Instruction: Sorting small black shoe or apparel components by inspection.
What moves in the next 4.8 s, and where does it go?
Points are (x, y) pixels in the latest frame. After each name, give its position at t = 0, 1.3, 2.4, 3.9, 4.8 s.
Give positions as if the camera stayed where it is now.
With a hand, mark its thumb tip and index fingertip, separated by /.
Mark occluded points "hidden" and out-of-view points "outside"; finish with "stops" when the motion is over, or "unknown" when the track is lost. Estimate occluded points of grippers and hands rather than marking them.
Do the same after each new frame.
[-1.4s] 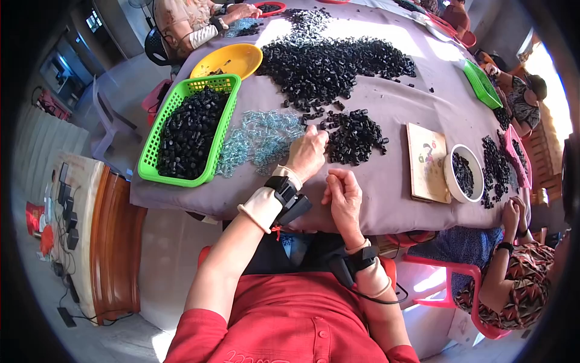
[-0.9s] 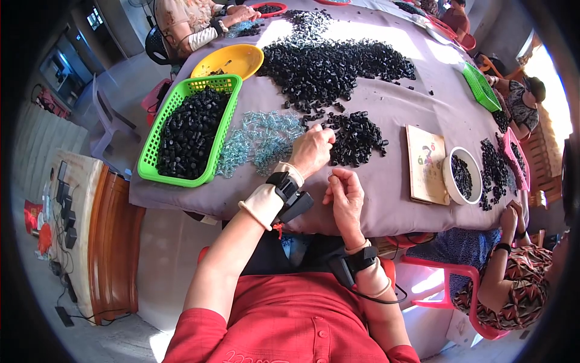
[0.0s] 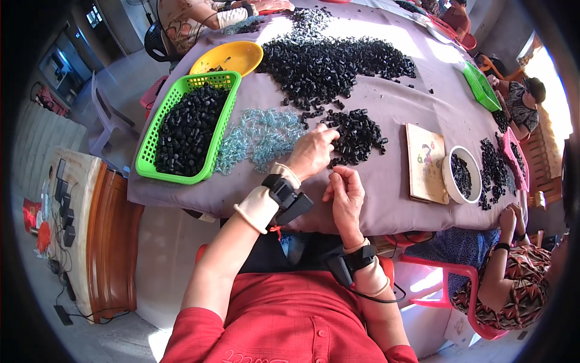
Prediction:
left hand: (330, 146)/(334, 138) (315, 169)/(318, 167) (312, 169)/(315, 171) (302, 166)/(307, 165) (315, 164)/(319, 162)
right hand: (334, 175)/(333, 171) (330, 176)/(328, 174) (316, 181)/(320, 179) (317, 158)/(316, 152) (331, 173)/(328, 166)

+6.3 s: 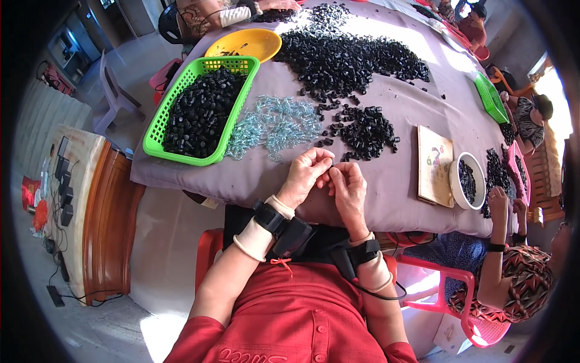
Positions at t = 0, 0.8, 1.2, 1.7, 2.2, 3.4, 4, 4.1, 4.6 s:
right hand: (333, 170)/(333, 171) (334, 170)/(337, 169) (335, 170)/(336, 167) (336, 171)/(338, 169) (323, 167)/(322, 156) (324, 168)/(324, 165) (405, 162)/(401, 159) (407, 163)/(402, 160) (317, 155)/(314, 147)

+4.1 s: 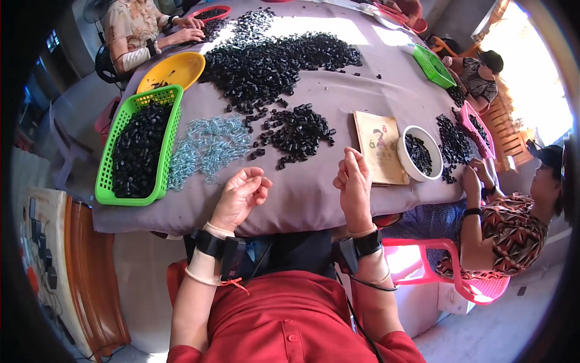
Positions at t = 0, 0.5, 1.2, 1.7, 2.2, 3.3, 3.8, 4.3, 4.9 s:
small black plastic piece: hidden hidden hidden (262, 153) (267, 150) (272, 173) (272, 174) (266, 170) (248, 166)
left hand: (257, 177)/(261, 172) (263, 178)/(267, 174) (223, 170)/(225, 170) (233, 165)/(235, 163) (266, 154)/(266, 148) (271, 175)/(276, 168) (270, 171)/(274, 168) (261, 170)/(269, 165) (241, 165)/(246, 160)
right hand: (347, 154)/(342, 151) (251, 169)/(248, 162) (262, 175)/(260, 172) (248, 197)/(245, 193) (281, 177)/(282, 173) (282, 175)/(282, 173) (280, 180)/(280, 177) (267, 175)/(272, 175) (258, 160)/(258, 152)

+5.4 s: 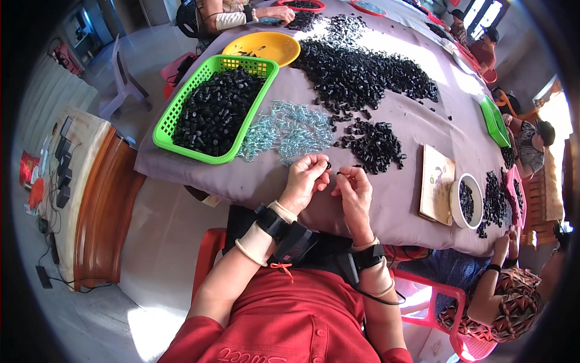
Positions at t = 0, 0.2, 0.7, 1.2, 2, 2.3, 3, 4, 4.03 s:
small black plastic piece: (328, 166) (333, 171) (335, 172) (338, 173) (342, 176) (337, 175) hidden hidden hidden
left hand: (324, 160)/(328, 159) (329, 165)/(332, 164) (332, 167)/(336, 167) (330, 171)/(334, 166) (335, 175)/(335, 166) (332, 174)/(334, 166) (302, 139)/(302, 143) (343, 159)/(342, 157) (345, 154)/(343, 151)
right hand: (341, 175)/(342, 171) (339, 175)/(340, 174) (335, 177)/(337, 177) (330, 175)/(334, 173) (334, 176)/(333, 175) (331, 178)/(332, 174) (344, 176)/(340, 172) (349, 180)/(351, 178) (352, 179)/(353, 178)

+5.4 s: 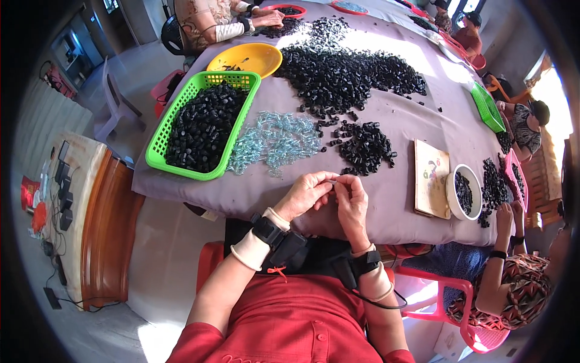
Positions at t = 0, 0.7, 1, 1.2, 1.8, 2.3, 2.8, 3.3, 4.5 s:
small black plastic piece: (331, 181) (334, 178) (335, 180) (329, 178) (328, 178) (319, 171) (320, 169) (322, 174) (326, 179)
left hand: (331, 182)/(338, 180) (329, 179)/(335, 174) (331, 178)/(336, 173) (326, 171)/(329, 170) (324, 171)/(328, 173) (314, 168)/(318, 167) (314, 167)/(317, 165) (318, 172)/(320, 168) (321, 175)/(325, 173)
right hand: (337, 185)/(338, 182) (336, 187)/(337, 185) (339, 186)/(340, 185) (335, 187)/(337, 186) (329, 183)/(334, 181) (329, 167)/(329, 164) (331, 150)/(333, 149) (330, 183)/(328, 175) (322, 183)/(328, 178)

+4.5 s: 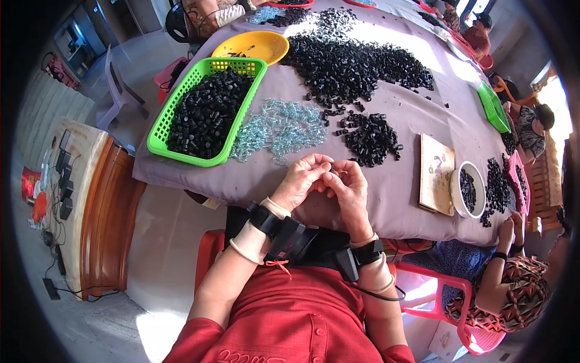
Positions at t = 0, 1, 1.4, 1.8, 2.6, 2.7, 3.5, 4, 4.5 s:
left hand: (326, 164)/(330, 162) (327, 167)/(330, 162) (323, 166)/(328, 163) (322, 165)/(327, 164) (327, 172)/(328, 162) (325, 172)/(327, 163) (302, 148)/(300, 147) (316, 149)/(313, 146) (326, 166)/(325, 164)

